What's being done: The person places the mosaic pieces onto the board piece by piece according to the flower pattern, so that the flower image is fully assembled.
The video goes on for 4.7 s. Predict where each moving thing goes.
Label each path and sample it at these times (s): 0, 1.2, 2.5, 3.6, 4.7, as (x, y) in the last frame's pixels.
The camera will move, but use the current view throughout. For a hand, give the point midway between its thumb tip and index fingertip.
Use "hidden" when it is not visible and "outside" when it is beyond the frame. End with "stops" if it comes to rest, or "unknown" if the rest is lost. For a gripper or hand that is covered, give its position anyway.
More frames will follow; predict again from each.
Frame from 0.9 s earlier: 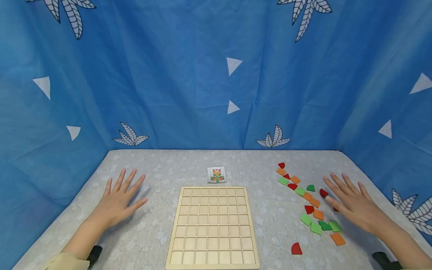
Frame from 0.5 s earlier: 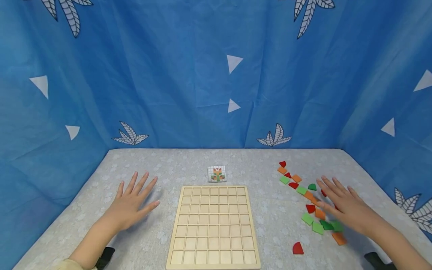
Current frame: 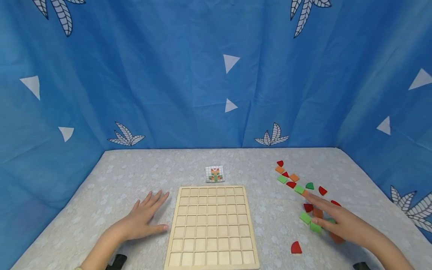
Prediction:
light green square tile: (316, 227) (316, 227) (314, 230) (299, 226) (293, 224)
right hand: (310, 209) (308, 224) (314, 232) (299, 227) (294, 226)

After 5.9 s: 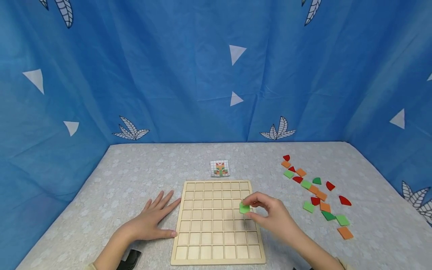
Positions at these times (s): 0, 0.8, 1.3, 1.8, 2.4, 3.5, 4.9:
light green square tile: (244, 208) (221, 241) (218, 250) stops
right hand: (244, 212) (218, 247) (214, 256) (213, 256) (215, 252) (302, 195) (301, 209)

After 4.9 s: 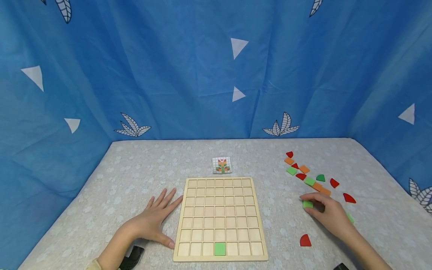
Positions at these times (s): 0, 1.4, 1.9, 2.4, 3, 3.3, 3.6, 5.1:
light green square tile: (308, 204) (286, 200) (247, 209) (226, 225) (221, 232) stops
right hand: (305, 206) (288, 196) (248, 207) (226, 223) (222, 232) (221, 234) (220, 235) (339, 197)

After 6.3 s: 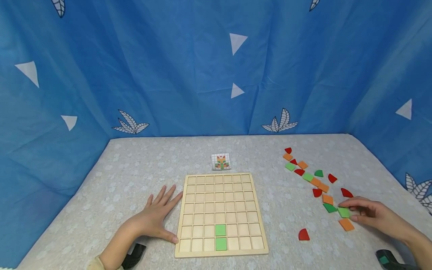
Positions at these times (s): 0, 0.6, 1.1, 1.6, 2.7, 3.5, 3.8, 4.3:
light green square tile: (344, 212) (343, 208) (342, 208) (344, 207) (304, 178) (238, 192) (226, 205) (220, 217)
right hand: (348, 213) (346, 209) (344, 210) (345, 208) (310, 177) (241, 191) (227, 204) (220, 216)

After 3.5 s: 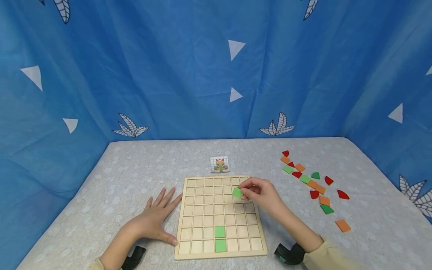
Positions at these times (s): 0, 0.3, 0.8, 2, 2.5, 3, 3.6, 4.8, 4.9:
light green square tile: (237, 193) (225, 206) (219, 218) stops
red quarter-circle tile: (301, 235) (301, 235) (301, 235) (301, 235) (301, 235) (301, 235) (301, 235) (297, 220) (297, 220)
right hand: (240, 192) (227, 205) (219, 217) (219, 217) (230, 211) (283, 215) (299, 238) (296, 226) (296, 226)

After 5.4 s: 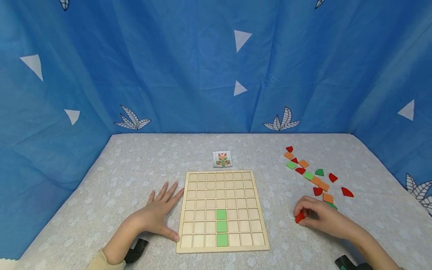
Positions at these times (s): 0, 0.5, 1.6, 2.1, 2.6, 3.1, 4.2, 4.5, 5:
red quarter-circle tile: (300, 217) (297, 215) (239, 202) (233, 211) (233, 216) stops
right hand: (298, 223) (297, 217) (242, 202) (234, 210) (232, 214) (230, 214) (263, 184) (295, 172) (315, 184)

